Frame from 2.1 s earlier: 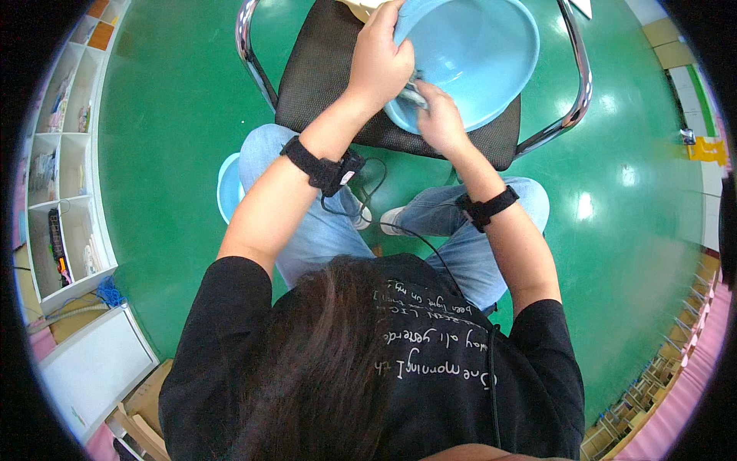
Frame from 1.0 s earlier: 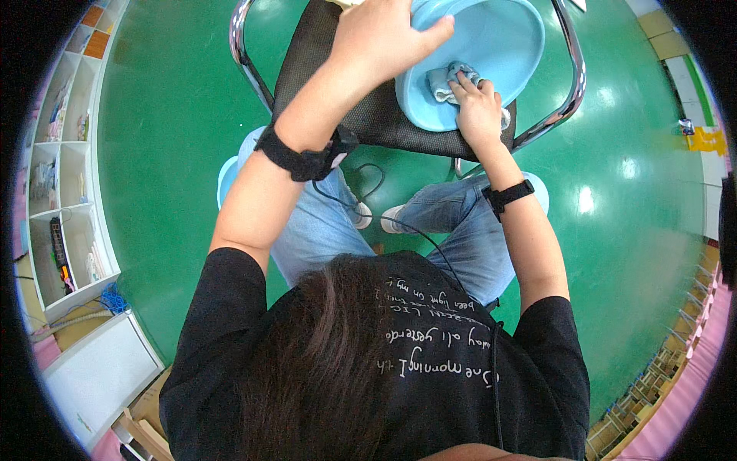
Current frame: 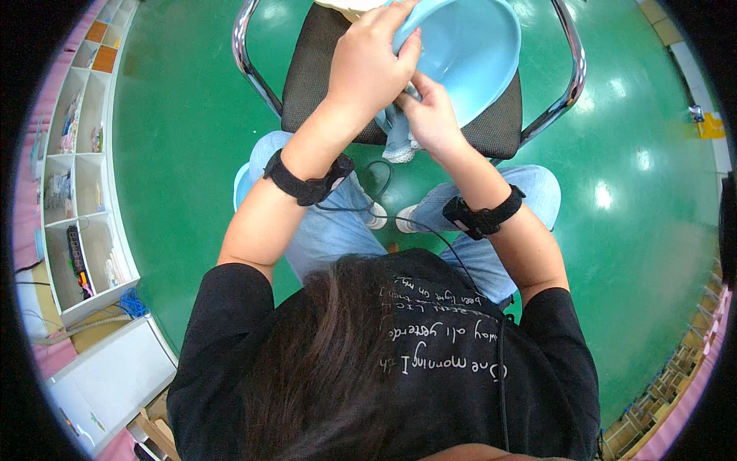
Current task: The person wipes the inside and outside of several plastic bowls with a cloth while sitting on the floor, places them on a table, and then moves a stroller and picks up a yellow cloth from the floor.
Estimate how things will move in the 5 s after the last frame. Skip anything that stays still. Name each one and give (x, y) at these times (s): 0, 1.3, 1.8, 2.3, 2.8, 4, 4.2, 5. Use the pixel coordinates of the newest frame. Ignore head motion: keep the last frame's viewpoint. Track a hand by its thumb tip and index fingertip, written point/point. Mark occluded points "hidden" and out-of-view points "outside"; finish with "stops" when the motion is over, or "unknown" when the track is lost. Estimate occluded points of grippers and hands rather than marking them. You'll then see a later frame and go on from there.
light blue plastic basin: (458, 60) (464, 61) (466, 58) (466, 64) (422, 18) (479, 106) (482, 117) (515, 82)
blue-grey cloth: (398, 133) (459, 54) (424, 68) (438, 98) (575, 109) (608, 46) (598, 63) (546, 136)
left hand: (409, 36)/(405, 2) (396, 42)/(401, 13) (392, 49)/(398, 20) (379, 51)/(380, 23) (358, 52)/(357, 37) (414, 107)/(417, 74) (425, 106)/(427, 70) (418, 29)/(400, 8)
right hand: (393, 97)/(384, 85) (468, 35)/(473, 25) (445, 88)/(427, 68) (451, 107)/(437, 90) (565, 122)/(578, 105) (598, 53)/(573, 36) (576, 75)/(549, 59) (511, 129)/(482, 115)

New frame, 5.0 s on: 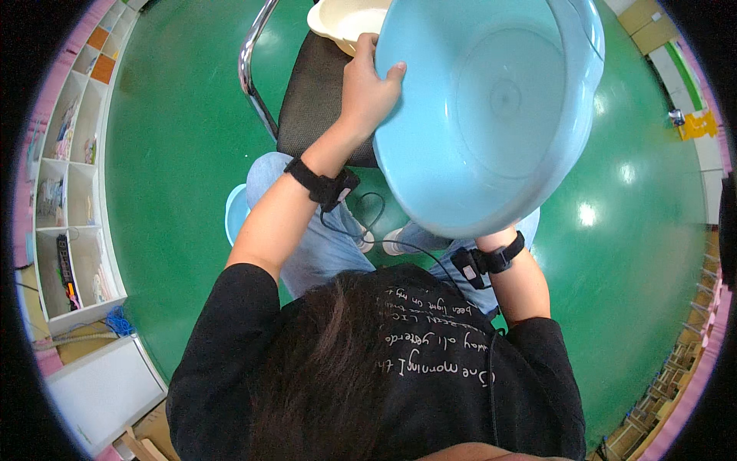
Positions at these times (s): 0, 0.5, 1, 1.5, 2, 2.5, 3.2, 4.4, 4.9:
light blue plastic basin: (486, 106) (445, 70) (436, 107) (229, 190) (231, 239) (268, 240) (258, 249) stops
cream plastic basin: (346, 21) (346, 21) (346, 21) (346, 21) (346, 21) (346, 21) (346, 21) (383, 46) (387, 97)
blue-grey cloth: (514, 151) (486, 190) (470, 177) (457, 167) (460, 161) (467, 166) (462, 158) (461, 137) (478, 129)
left hand: (402, 64)/(386, 46) (349, 45)/(331, 27) (353, 87)/(346, 63) (190, 217)/(177, 199) (227, 274)/(216, 274) (269, 271)/(260, 275) (203, 208)/(199, 202) (331, 66)/(321, 50) (327, 89)/(320, 68)
right hand: (483, 148)/(457, 137) (487, 151)/(467, 146) (530, 140)/(519, 123) (471, 158)/(462, 148) (471, 149)/(463, 143) (479, 160)/(471, 153) (473, 152)/(469, 143) (473, 130)/(466, 120) (471, 134)/(475, 122)

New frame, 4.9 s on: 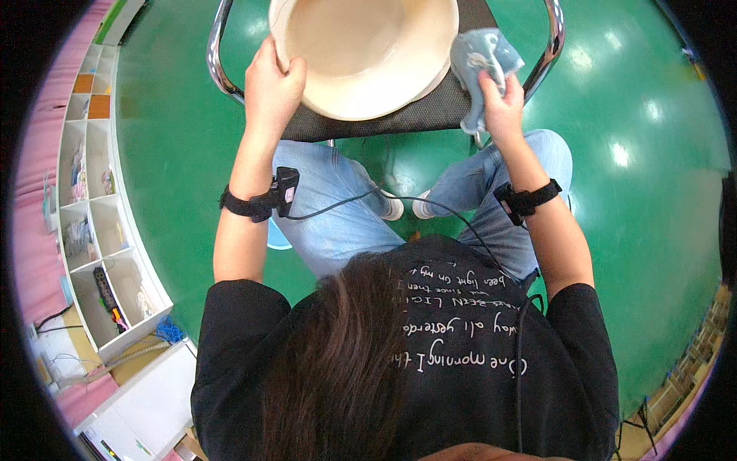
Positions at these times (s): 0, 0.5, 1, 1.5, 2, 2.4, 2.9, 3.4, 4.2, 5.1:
cream plastic basin: (363, 48) (386, 39) (399, 36) (395, 60) (404, 61) (400, 67) (353, 74) (386, 111) (387, 101) (384, 108)
blue-grey cloth: (483, 67) (402, 59) (377, 69) (418, 33) (371, 103) (429, 61) (429, 135) (497, 76) (497, 88) (415, 65)
left hand: (295, 59)/(283, 39) (342, 46)/(306, 10) (338, 37)/outside (350, 4)/outside outside (358, 7)/outside (290, 71)/(287, 31) (310, 92)/(310, 65) (408, 187)/(433, 143) (363, 48)/(378, 3)
right hand: (476, 73)/(477, 59) (407, 74)/(401, 58) (410, 81)/(396, 69) (443, 47)/(435, 31) (406, 116)/(386, 100) (445, 82)/(430, 66) (445, 143)/(436, 124) (488, 96)/(493, 76) (483, 96)/(493, 84) (427, 109)/(405, 70)

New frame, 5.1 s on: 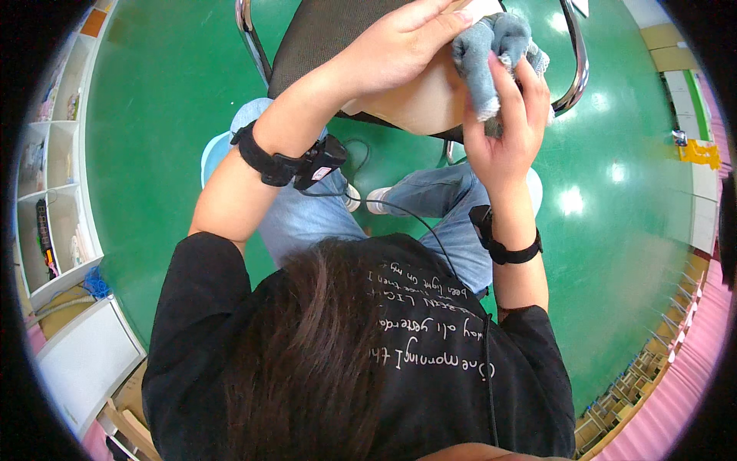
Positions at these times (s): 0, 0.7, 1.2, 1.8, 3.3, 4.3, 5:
cream plastic basin: (432, 81) (430, 65) (457, 22) (435, 44) (400, 52) (395, 60) (404, 42)
blue-grey cloth: (493, 55) (486, 25) (449, 62) (532, 3) (496, 108) (491, 83) (498, 46)
left hand: (466, 16)/outside outside outside (457, 77)/(481, 40) (309, 12)/outside (344, 27)/(329, 8) (358, 7)/outside
right hand: (479, 98)/(489, 55) (484, 71)/(481, 27) (461, 90)/(453, 51) (524, 16)/(515, 13) (484, 132)/(491, 104) (489, 83)/(491, 66) (494, 53)/(493, 33)

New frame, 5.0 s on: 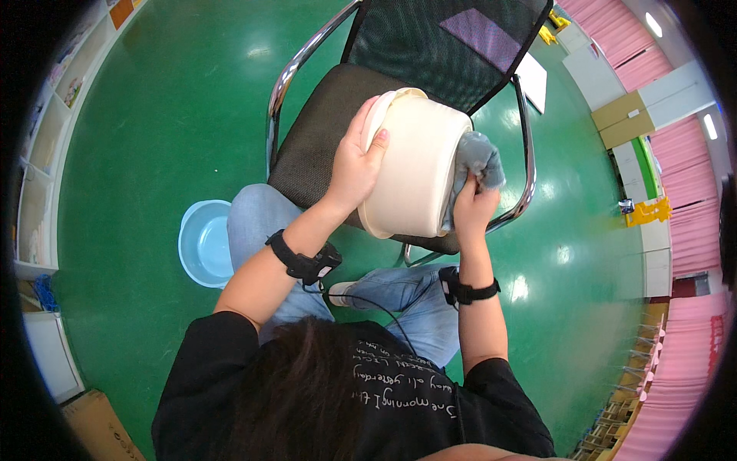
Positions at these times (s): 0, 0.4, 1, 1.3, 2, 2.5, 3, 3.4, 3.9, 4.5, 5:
light blue plastic basin: (207, 243) (207, 243) (207, 243) (207, 243) (207, 243) hidden hidden hidden hidden (234, 271) (233, 270)
cream plastic basin: (412, 165) (416, 168) (233, 111) (111, 221) (216, 248) (222, 248) (219, 249) (215, 240) (217, 231) (221, 227) (221, 224)
blue-grey cloth: (476, 167) (474, 202) (438, 205) (441, 216) (433, 221) (437, 222) (438, 221) (445, 207) (453, 201) (465, 187) (518, 176)
black mesh chair with chrome arms: (351, 92) (351, 92) (351, 92) (351, 92) (351, 92) (351, 92) (351, 92) (351, 92) (351, 92) (351, 92) (339, 165)
left hand: (387, 131)/(379, 101) (391, 136)/(383, 107) (86, 85)/(81, 57) (84, 217)/(73, 201) (238, 279)/(238, 267) (239, 287)/(234, 280) (211, 279)/(212, 285) (202, 269)/(211, 266) (210, 266)/(216, 264) (215, 263)/(222, 260) (217, 262)/(223, 257)
right hand: (471, 173)/(474, 157) (472, 201)/(477, 187) (441, 194)/(451, 185) (447, 201)/(456, 193) (452, 206)/(459, 201) (455, 209)/(465, 200) (457, 209)/(463, 204) (464, 199)/(467, 199) (469, 196)/(477, 190) (485, 181)/(490, 175) (379, 222)/(382, 188)

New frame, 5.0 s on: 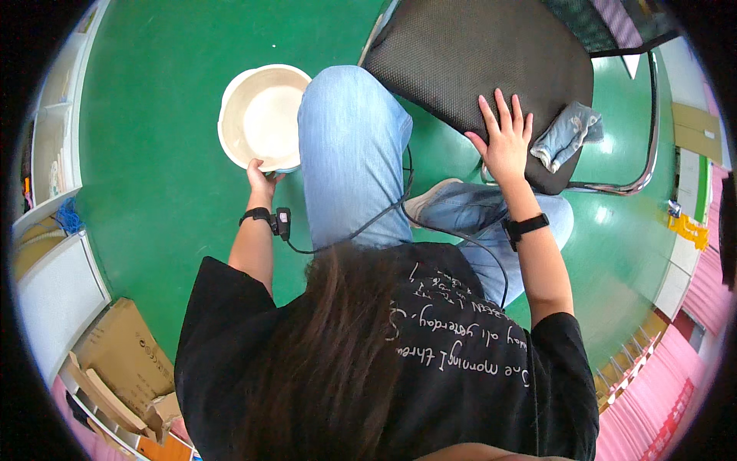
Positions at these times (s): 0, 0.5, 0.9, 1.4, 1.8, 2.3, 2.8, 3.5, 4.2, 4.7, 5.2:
light blue plastic basin: (282, 171) hidden hidden hidden hidden hidden hidden hidden (235, 192) hidden hidden
cream plastic basin: (267, 118) (277, 108) (298, 91) (317, 72) (360, 58) (387, 84) (382, 97) (392, 95) (331, 68) (324, 74) (298, 85)
black mesh chair with chrome arms: (495, 63) (544, 55) (586, 51) (616, 68) (663, 117) (706, 171) (706, 171) (706, 171) (706, 171) (706, 171) hidden
left hand: (260, 159)/(267, 154) (267, 150)/(274, 144) (271, 127)/(279, 124) (271, 92)/(280, 91) (335, 108)/(326, 106) (363, 128)/(356, 127) (356, 148)/(366, 142) (344, 145)/(335, 134) (283, 159)/(266, 133) (276, 166)/(262, 143) (251, 174)/(247, 150)
right hand: (469, 135)/(481, 99) (516, 101)/(533, 72) (565, 93)/(581, 70) (597, 98)/(611, 84) (616, 95)/(621, 83) (451, 53)/(462, 36) (426, 55)/(428, 42) (457, 70)/(448, 55) (410, 9)/(403, 22) (399, 18)/(393, 24) (375, 30)/(367, 31)

